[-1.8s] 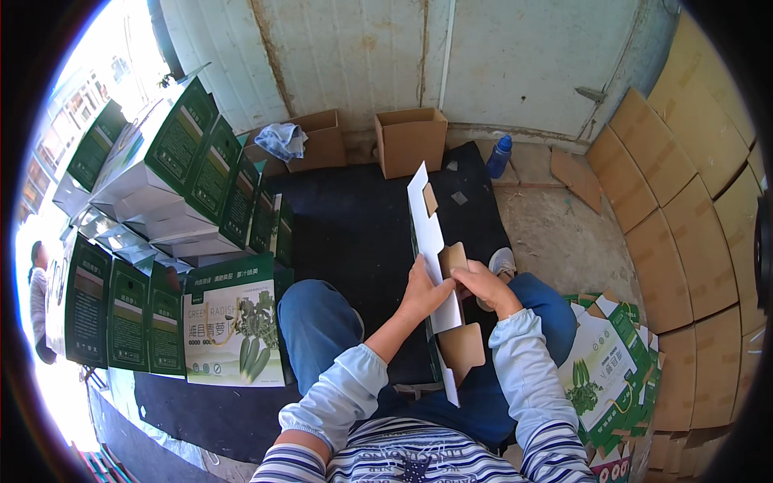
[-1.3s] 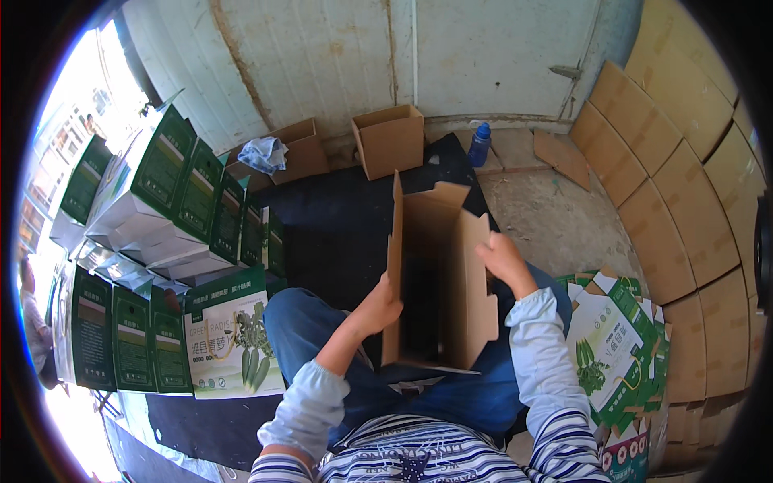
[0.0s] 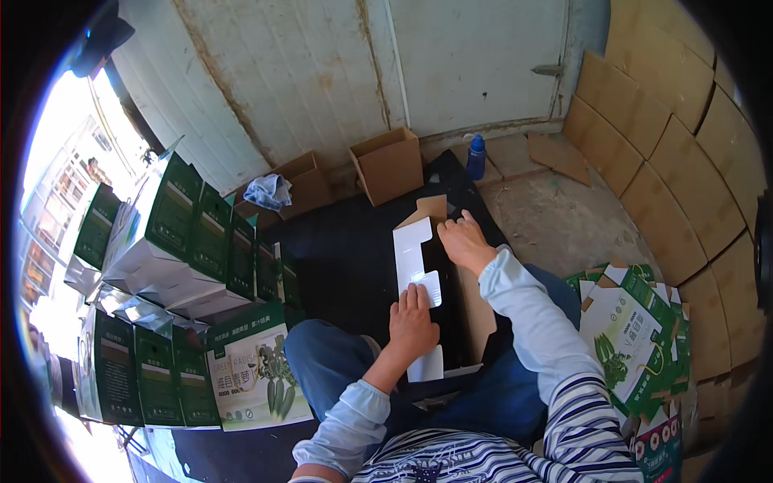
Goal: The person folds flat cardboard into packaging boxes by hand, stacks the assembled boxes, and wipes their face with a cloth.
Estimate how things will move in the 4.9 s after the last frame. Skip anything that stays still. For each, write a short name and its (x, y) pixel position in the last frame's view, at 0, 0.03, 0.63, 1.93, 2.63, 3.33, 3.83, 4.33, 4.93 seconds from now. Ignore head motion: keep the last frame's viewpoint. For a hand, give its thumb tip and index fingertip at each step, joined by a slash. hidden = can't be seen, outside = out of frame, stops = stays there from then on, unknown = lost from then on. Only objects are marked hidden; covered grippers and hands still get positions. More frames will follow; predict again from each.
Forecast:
green and white radish gift box: (441, 293) (439, 293) (444, 304) (447, 300) (414, 284) (399, 279) (399, 278) (403, 281) (380, 202)
left hand: (428, 323)/(418, 284) (428, 321)/(418, 283) (428, 323)/(419, 288) (483, 379)/(452, 347) (376, 342)/(382, 323) (374, 304)/(361, 282) (387, 310)/(372, 291) (311, 271)/(330, 293) (291, 261)/(308, 252)
right hand: (450, 234)/(445, 225) (450, 237)/(446, 232) (474, 392)/(476, 378) (436, 242)/(442, 237) (483, 252)/(491, 251) (439, 292)/(430, 261) (435, 292)/(430, 267) (475, 217)/(465, 238) (503, 188)/(478, 193)

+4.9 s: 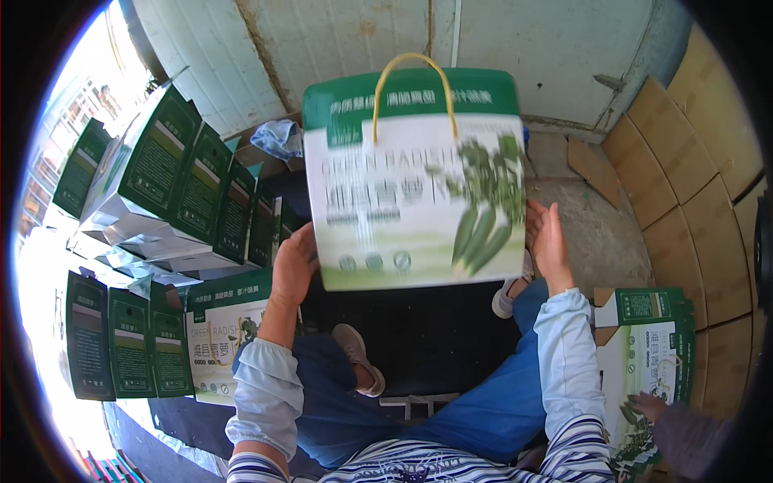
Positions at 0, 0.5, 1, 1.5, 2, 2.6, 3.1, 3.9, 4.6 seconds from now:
green and white radish gift box: (417, 181) (429, 297) (432, 294) (428, 293) (426, 287) (423, 289) (418, 283) (427, 285) (425, 284)
left hand: (296, 230)/(317, 221) (327, 258)/(356, 269) (354, 261)/(352, 261) (364, 272)/(354, 266) (360, 266)/(356, 262) (361, 290)/(336, 271) (369, 292)/(355, 268) (365, 296)/(341, 266) (363, 296)/(340, 266)
right hand: (558, 202)/(526, 197) (523, 260)/(501, 260) (500, 264)/(494, 252) (491, 268)/(494, 251) (469, 283)/(477, 250) (466, 290)/(471, 253) (466, 284)/(470, 253) (504, 280)/(516, 282) (476, 284)/(502, 283)

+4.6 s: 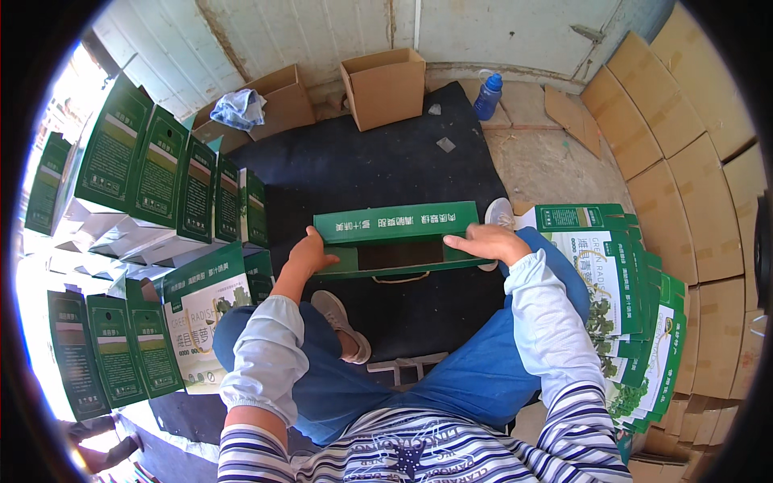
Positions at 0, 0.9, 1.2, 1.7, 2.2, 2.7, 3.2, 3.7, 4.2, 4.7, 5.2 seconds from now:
green and white radish gift box: (399, 239) (400, 237) (396, 230) (412, 176) (149, 246) (199, 326) (187, 336) (187, 341) (199, 329) (107, 353) hidden
left hand: (336, 259)/(309, 230) (331, 254)/(311, 230) (314, 254)/(308, 246) (331, 187)/(311, 157) unknown
right hand: (453, 235)/(482, 233) (468, 240)/(482, 234) (498, 251)/(496, 241) (500, 204)/(500, 191) (333, 209)/(334, 214) (275, 330)/(279, 309) (321, 330)/(314, 309) (319, 302)/(324, 283) (240, 354)/(241, 296) (229, 401)/(207, 322) unknown

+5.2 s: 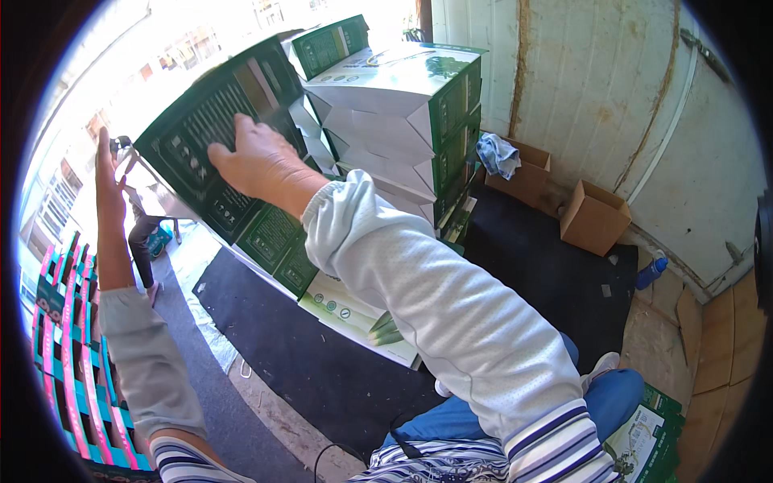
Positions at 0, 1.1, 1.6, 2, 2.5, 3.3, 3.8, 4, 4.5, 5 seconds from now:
green and white radish gift box: (223, 135) (205, 122) (235, 128) stops
green and white radish gift box: (638, 437) (638, 437) (638, 437) (638, 437) (638, 437) (638, 437) (638, 437) (638, 437) (624, 442) (676, 425)
green and white radish gift box: (400, 275) (400, 275) (400, 275) (378, 290) (351, 276) (356, 262) stops
left hand: (105, 145)/(103, 126) (153, 150)/(142, 130) (410, 300)/(415, 266) (437, 352)/(437, 342) (401, 332)/(400, 322) (495, 369)/(492, 360) outside unknown
right hand: (215, 148)/(247, 121) (493, 268)/(486, 249) (530, 305)/(530, 288) (515, 336)/(515, 320) (510, 340)/(510, 321) (524, 320)/(527, 301) (604, 431)/(613, 420) (607, 474)/(610, 469) outside (682, 451)/(679, 450)

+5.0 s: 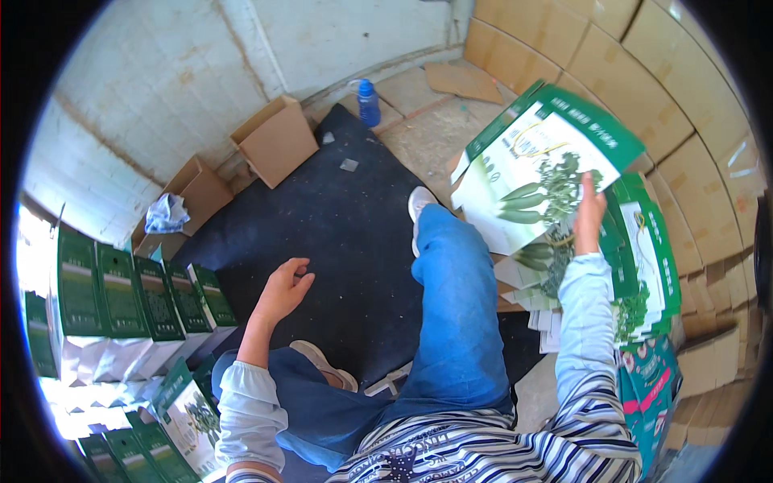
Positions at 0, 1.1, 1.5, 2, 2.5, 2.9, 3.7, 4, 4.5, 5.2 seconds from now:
green and white radish gift box: (543, 169) (287, 277) (306, 282) (318, 256) (329, 250) (342, 243) (334, 253) (329, 252) (338, 249) (329, 262)
left hand: (312, 276)/(306, 260) (202, 271)/(218, 261) (233, 269)/(248, 260) (267, 302)/(238, 269) (302, 281)/(276, 246) (308, 281)/(283, 245) (318, 281)/(292, 253) (310, 292)/(293, 278) (351, 325)/(345, 300) (346, 347)/(340, 334)
right hand: (587, 172)/(583, 172) (400, 347)/(404, 363) (286, 287)/(287, 267) (301, 207)/(306, 196) (296, 186)/(289, 163) (303, 178)/(302, 175) (362, 346)/(364, 326) (345, 319)/(330, 296) (289, 181)/(295, 144) (352, 185)/(359, 183)

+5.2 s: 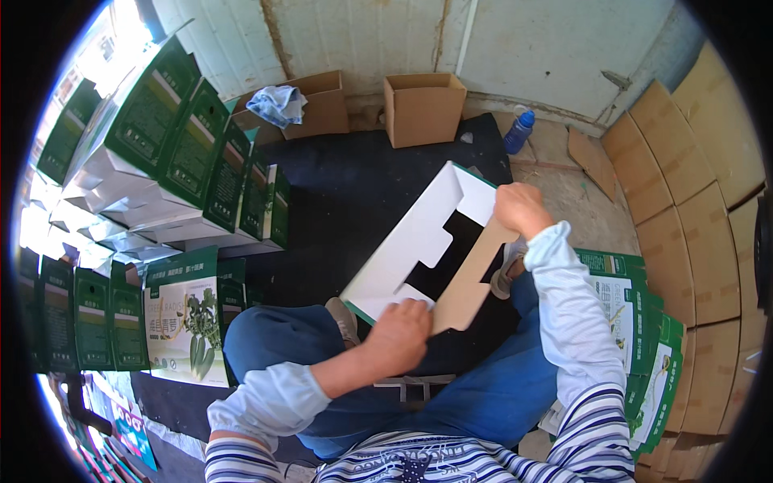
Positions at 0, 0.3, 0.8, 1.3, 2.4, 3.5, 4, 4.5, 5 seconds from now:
green and white radish gift box: (429, 248) (427, 254) (431, 259) (431, 257) (433, 207) (427, 267) (427, 268) (431, 274) (426, 275)
left hand: (420, 336)/(423, 320) (402, 283)/(388, 266) (421, 306)/(412, 270) (411, 298)/(401, 269) (316, 238)/(331, 243) (344, 246)/(326, 247) (370, 263)/(348, 259) (356, 270)/(348, 270) (350, 269)/(337, 271)
right hand: (505, 199)/(507, 201) (515, 205)/(517, 238) (474, 282)/(469, 241) (469, 272)/(469, 238) (544, 215)/(523, 217) (489, 224)/(507, 228) (484, 223)/(498, 219) (489, 247)/(492, 232) (487, 267)/(486, 237)

